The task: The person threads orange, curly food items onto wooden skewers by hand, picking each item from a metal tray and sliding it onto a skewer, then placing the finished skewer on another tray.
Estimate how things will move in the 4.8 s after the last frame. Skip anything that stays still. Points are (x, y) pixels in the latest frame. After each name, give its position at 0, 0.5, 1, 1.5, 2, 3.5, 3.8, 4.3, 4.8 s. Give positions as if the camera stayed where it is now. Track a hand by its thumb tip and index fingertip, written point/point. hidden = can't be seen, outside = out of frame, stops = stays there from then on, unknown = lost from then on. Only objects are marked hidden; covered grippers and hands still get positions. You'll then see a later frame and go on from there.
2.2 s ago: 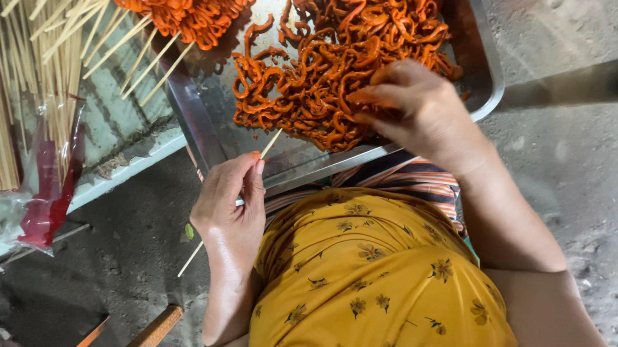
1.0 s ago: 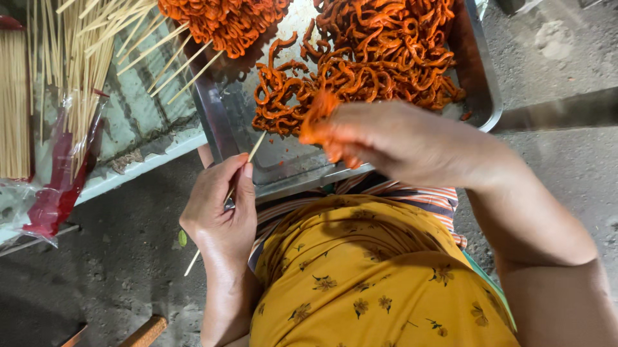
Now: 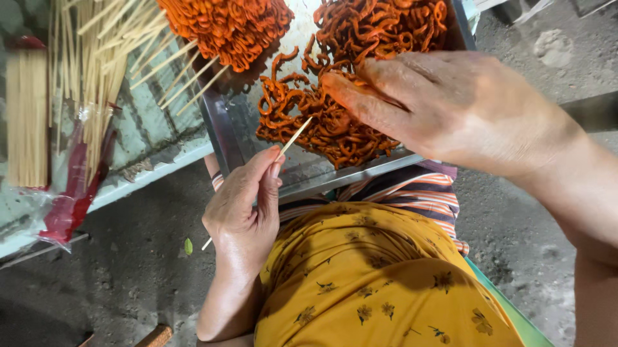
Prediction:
wooden skewer: (258, 183) (277, 158) (274, 164) (277, 165) (276, 168) (290, 150) (279, 143) (285, 150) (278, 154)
orange curly food strip: (330, 89) (376, 73) (357, 98) (352, 106) (349, 105) (346, 95) (351, 91) (362, 93) (356, 95)
left hand: (275, 165)/(271, 147) (300, 144)/(295, 122) (298, 148)/(297, 129) (297, 150)/(296, 127) (299, 150)/(297, 129) (290, 152)/(289, 137) (276, 148)/(274, 134) (290, 154)/(287, 136) (286, 153)/(283, 135)
right hand: (400, 116)/(344, 84) (398, 75)/(392, 53) (368, 86)/(358, 62) (364, 99)/(356, 83) (365, 91)/(359, 82) (345, 121)/(339, 96) (373, 103)/(378, 89) (377, 82)/(374, 73) (375, 86)/(371, 75)

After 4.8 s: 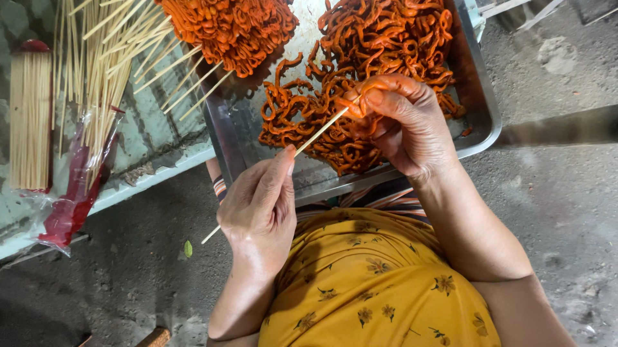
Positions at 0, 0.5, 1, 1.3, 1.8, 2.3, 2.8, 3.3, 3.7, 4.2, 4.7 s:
wooden skewer: (282, 166) (273, 169) (281, 170) (283, 171) (285, 174) (290, 168) (297, 173) (291, 172) (287, 173) stops
orange curly food strip: (358, 106) (348, 104) (356, 112) (357, 114) (346, 112) (345, 118) (347, 121) (343, 115) (340, 116) (340, 121) (347, 126)
left hand: (290, 164)/(287, 147) (285, 161)/(284, 145) (291, 162)/(292, 151) (291, 166)/(292, 153) (296, 171)/(294, 150) (294, 166)/(293, 150) (301, 172)/(299, 156) (296, 170)/(294, 154) (290, 174)/(290, 153) (294, 177)/(295, 157) (291, 171)/(292, 155)
right hand: (378, 97)/(373, 86) (367, 105)/(346, 83) (375, 93)/(361, 85) (372, 97)/(360, 87) (354, 111)/(351, 95) (382, 98)/(375, 85) (374, 90)/(364, 82) (377, 103)/(366, 91) (371, 109)/(365, 92) (358, 114)/(357, 104) (376, 93)/(360, 79)

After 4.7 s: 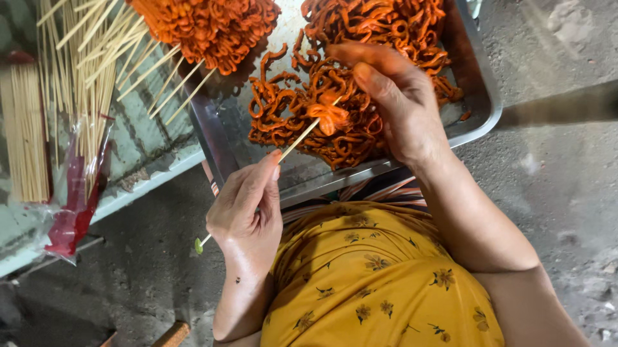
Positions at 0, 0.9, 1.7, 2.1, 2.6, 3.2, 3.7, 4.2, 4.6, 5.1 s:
right hand: (357, 79)/(341, 64) (355, 93)/(348, 80) (349, 100)/(347, 84) (340, 115)/(337, 99) (368, 80)/(348, 71) (355, 91)/(349, 71) (358, 88)/(356, 77) (356, 100)/(350, 82) (348, 102)/(347, 82) (341, 107)/(342, 89)

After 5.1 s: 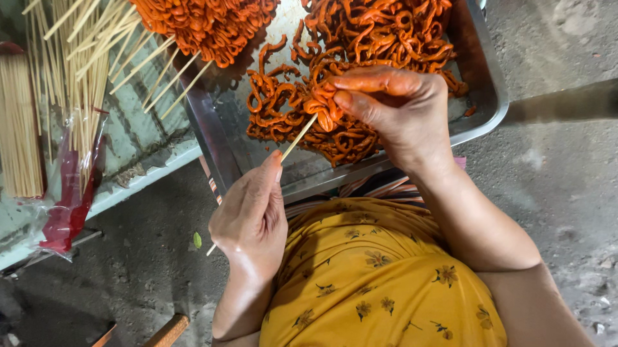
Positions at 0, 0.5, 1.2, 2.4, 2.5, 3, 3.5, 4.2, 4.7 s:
wooden skewer: (273, 170) (285, 161) (291, 153) (312, 130) (313, 128) (274, 112) (280, 110) (276, 111) (275, 120)
orange curly food strip: (324, 106) (335, 108) (344, 81) (312, 125) (313, 125) (274, 113) (280, 111) (277, 113) (276, 115)
left hand: (276, 171)/(272, 155) (287, 163)/(282, 147) (287, 165)/(284, 146) (292, 159)/(287, 151) (292, 159)/(286, 148) (261, 147)/(255, 136) stops
right hand: (345, 104)/(345, 86) (354, 93)/(348, 79) (364, 62)/(345, 55) (318, 131)/(309, 106) (316, 130)/(307, 106) (410, 62)/(415, 40) (347, 137)/(344, 125) (356, 81)/(360, 68) (359, 68)/(359, 60)

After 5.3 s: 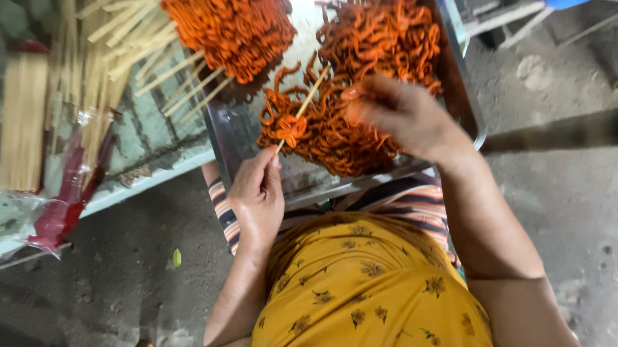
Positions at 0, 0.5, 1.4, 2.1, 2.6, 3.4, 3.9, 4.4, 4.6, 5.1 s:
wooden skewer: (286, 138) (288, 134) (288, 136) (287, 139) (286, 141) (307, 157) (305, 154) (299, 152) (300, 153) (295, 158)
orange curly food strip: (291, 130) (291, 131) (291, 131) (292, 133) (291, 136) (313, 151) (310, 151) (304, 149) stops
orange curly food strip: hidden hidden (349, 115) (353, 120) (360, 110) (373, 92) (366, 98) (360, 93) (363, 99) (356, 105)
left hand: (274, 160)/(271, 151) (277, 159)/(273, 150) (277, 160)/(274, 149) (277, 161)/(273, 151) (275, 163)/(273, 154) (290, 178)/(288, 164) (287, 180)/(287, 165) (281, 176)/(280, 162) stops
right hand: (358, 114)/(351, 95) (361, 110)/(356, 93) (359, 125)/(340, 98) (372, 136)/(354, 118) (399, 125)/(378, 101) (383, 79)/(374, 69) (376, 86)/(371, 75) (377, 90)/(370, 74) (375, 93)/(371, 84) (369, 103)/(368, 91)

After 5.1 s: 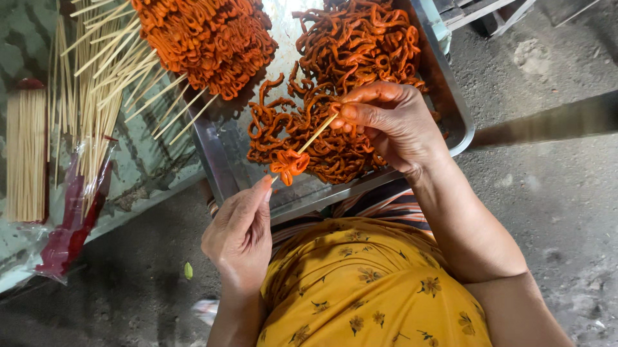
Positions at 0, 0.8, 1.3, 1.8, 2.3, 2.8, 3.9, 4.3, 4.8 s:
orange curly food strip: (340, 113) (333, 110) (346, 109) (345, 113) (338, 116) (341, 121) (346, 126) (328, 122) (327, 124)
right hand: (353, 110)/(351, 98) (359, 124)/(363, 112) (371, 96)/(370, 88) (364, 106)/(362, 94) (360, 108)/(345, 98) (359, 107)/(355, 100) (352, 119)/(351, 111) (343, 132)/(339, 110) (380, 113)/(380, 102)

